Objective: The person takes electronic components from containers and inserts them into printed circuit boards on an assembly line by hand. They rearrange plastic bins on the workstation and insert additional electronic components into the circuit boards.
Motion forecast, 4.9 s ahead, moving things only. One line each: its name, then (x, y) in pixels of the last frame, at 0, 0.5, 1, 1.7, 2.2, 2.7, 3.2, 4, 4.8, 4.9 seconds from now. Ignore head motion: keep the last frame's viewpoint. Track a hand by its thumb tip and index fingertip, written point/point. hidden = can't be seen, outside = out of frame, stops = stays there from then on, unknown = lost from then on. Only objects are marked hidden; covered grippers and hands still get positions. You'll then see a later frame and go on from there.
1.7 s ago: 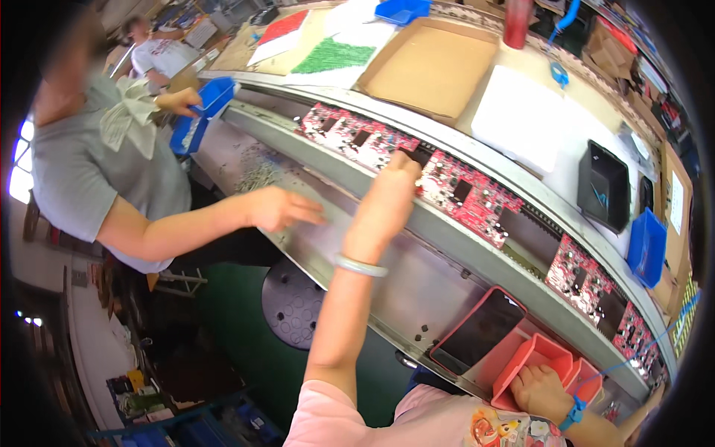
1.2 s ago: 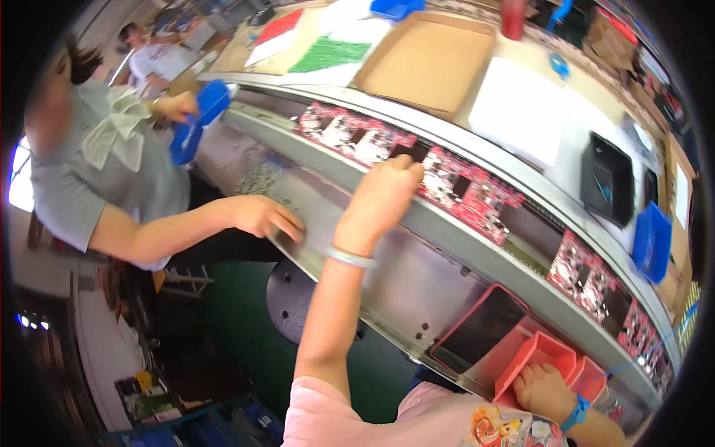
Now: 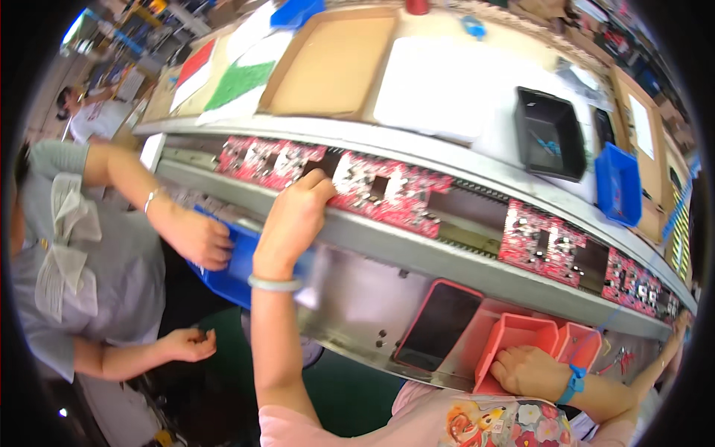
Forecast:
black plastic bin: (550, 133) (550, 133) (550, 133) (550, 133) (550, 133) (550, 133) (550, 133) (550, 133) (539, 137) (532, 139)
left hand: (319, 199)/(328, 195) (312, 198)/(323, 195) (322, 196)/(325, 194) (339, 237)/(337, 218) (394, 323)/(382, 310) (399, 318)/(381, 298) (401, 318)/(383, 298) (400, 320)/(382, 298) (384, 235)/(392, 226) (411, 165)/(419, 152)
right hand: (505, 375)/(506, 369) (500, 381)/(496, 374) (506, 380)/(498, 373) (508, 338)/(502, 331) (300, 174)/(298, 167) (282, 165)/(279, 157) (287, 166)/(286, 159) (288, 167)/(287, 161) (569, 146)/(576, 124) (561, 138)/(568, 118)

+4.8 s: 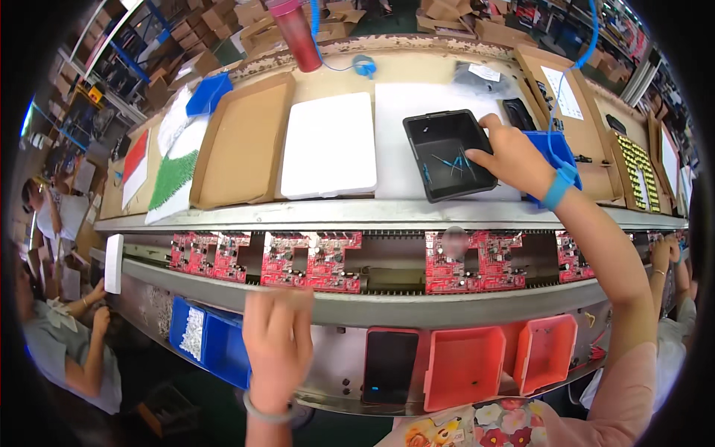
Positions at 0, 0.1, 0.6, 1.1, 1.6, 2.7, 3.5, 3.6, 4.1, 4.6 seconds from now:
black plastic bin: (450, 154) (445, 157) (445, 91) (447, 124) (450, 129) (446, 121) (451, 125) stops
white foam block: (330, 145) (330, 145) (329, 116) (320, 107) stops
red circuit board: (312, 260) (312, 260) (312, 260) (312, 260) (312, 260) (312, 260) (292, 258) (293, 253) (365, 259) (392, 258)
left hand: (308, 304)/(309, 296) (317, 234)/(320, 221) (313, 163)/(325, 153) (333, 172)/(336, 166) (398, 174)/(368, 159) (519, 292)/(526, 228) (269, 254)/(247, 246) (263, 253)/(240, 247) (330, 268)/(302, 253) (359, 278)/(325, 257)
right hand: (481, 153)/(484, 127) (472, 148)/(475, 124) (479, 83)/(479, 65) (478, 116)/(481, 100) (476, 123)/(480, 104) (481, 102)/(502, 81) (570, 325)/(573, 312) (564, 344)/(569, 333) (518, 370)/(515, 360) (523, 368)/(529, 361)

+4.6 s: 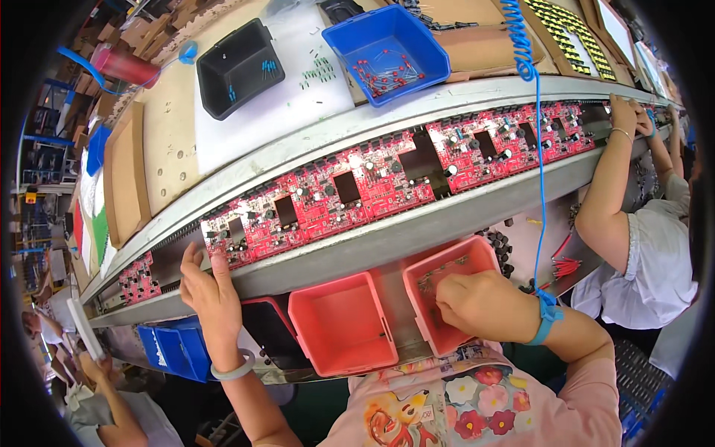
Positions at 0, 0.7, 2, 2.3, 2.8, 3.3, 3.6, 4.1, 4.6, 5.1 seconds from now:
left hand: (219, 258)/(196, 248) (479, 318)/(486, 302) (490, 306)/(491, 296) (484, 324)/(486, 310) (330, 266)/(333, 256) (334, 231)/(333, 220) (332, 227)/(334, 221) (339, 230)/(340, 222) (332, 241)/(343, 227) (324, 230)/(332, 217)
right hand: (448, 308)/(451, 300) (473, 264)/(463, 253) (423, 206)/(413, 198) (420, 214)/(409, 200) (427, 213)/(427, 205) (427, 211)/(430, 205) (426, 210)/(431, 206) (426, 212)/(429, 205) (426, 211)/(428, 205) (372, 119)/(373, 115)

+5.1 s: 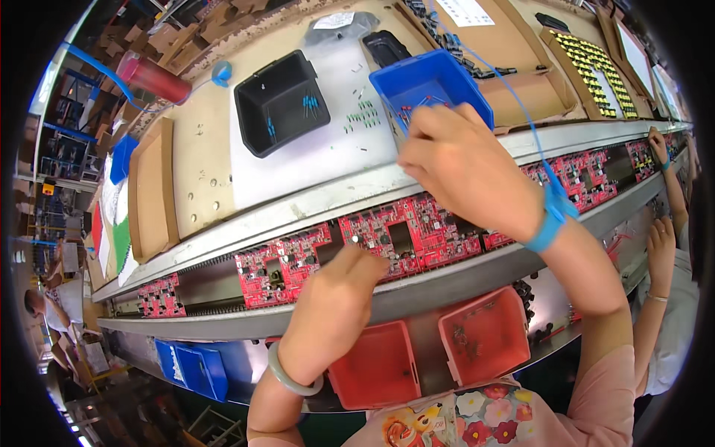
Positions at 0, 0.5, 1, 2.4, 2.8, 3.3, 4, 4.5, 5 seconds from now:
left hand: (365, 277)/(374, 265) (334, 157)/(344, 133) (331, 149)/(334, 138) (366, 250)/(367, 242) (368, 232)/(370, 225) (385, 224)/(389, 215) (385, 223)/(386, 215) (380, 229)/(385, 217) (393, 232)/(390, 226)
right hand: (418, 171)/(420, 168) (382, 119)/(384, 117) (369, 111)/(373, 111) (486, 207)/(483, 197) (486, 211)/(478, 198) (482, 213)/(473, 199) (485, 214)/(484, 203) (485, 212)/(484, 203) (471, 195)/(469, 184)

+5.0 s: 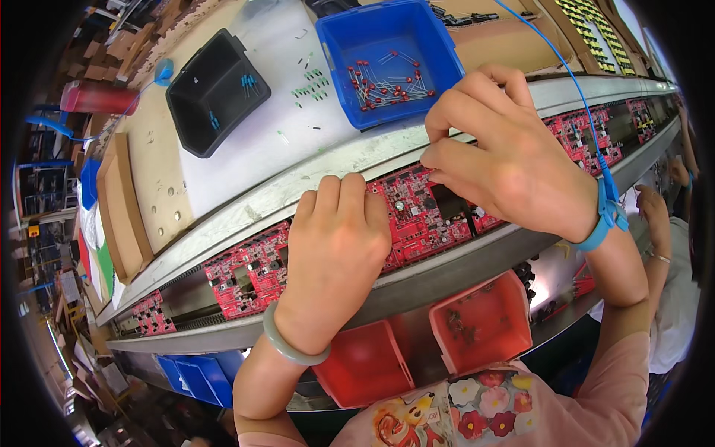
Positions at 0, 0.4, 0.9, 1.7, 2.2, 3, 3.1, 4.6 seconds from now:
left hand: (364, 223)/(360, 217) (369, 228)/(374, 202) (305, 212)/(297, 208) (287, 161)/(284, 156) (316, 140)/(314, 133) (405, 305)/(393, 286) (467, 308)/(474, 289) (419, 391)/(423, 381)
right hand: (454, 173)/(449, 161) (346, 127)/(327, 117) (317, 149)/(324, 144) (316, 143)/(328, 140) (338, 100)/(327, 90) (447, 393)/(464, 386) (472, 416)/(484, 418) (450, 398)/(452, 400)

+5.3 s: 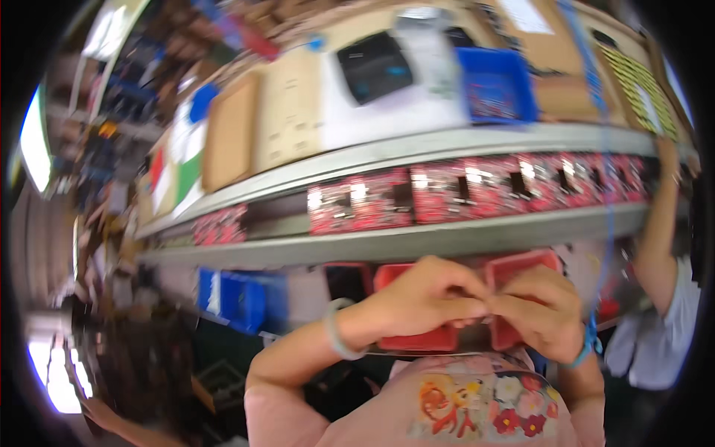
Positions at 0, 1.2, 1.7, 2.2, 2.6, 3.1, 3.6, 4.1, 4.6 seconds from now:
small wire-lead electronic component: hidden hidden hidden hidden hidden hidden (411, 260) (460, 293) (474, 302)
left hand: (483, 310)/(488, 306) (209, 253)/(210, 250) (211, 243)/(212, 235) (212, 243)/(212, 236) (210, 241)/(209, 237) (210, 242)/(209, 233) (255, 261)/(253, 256) (453, 296)/(460, 294) (459, 308)/(471, 290)
right hand: (503, 311)/(497, 301) (462, 262)/(474, 249) (410, 231)/(397, 226) (406, 235)/(398, 222) (409, 236)/(400, 222) (411, 243)/(404, 227) (417, 263)/(416, 252) (468, 304)/(464, 289) (487, 303)/(488, 297)

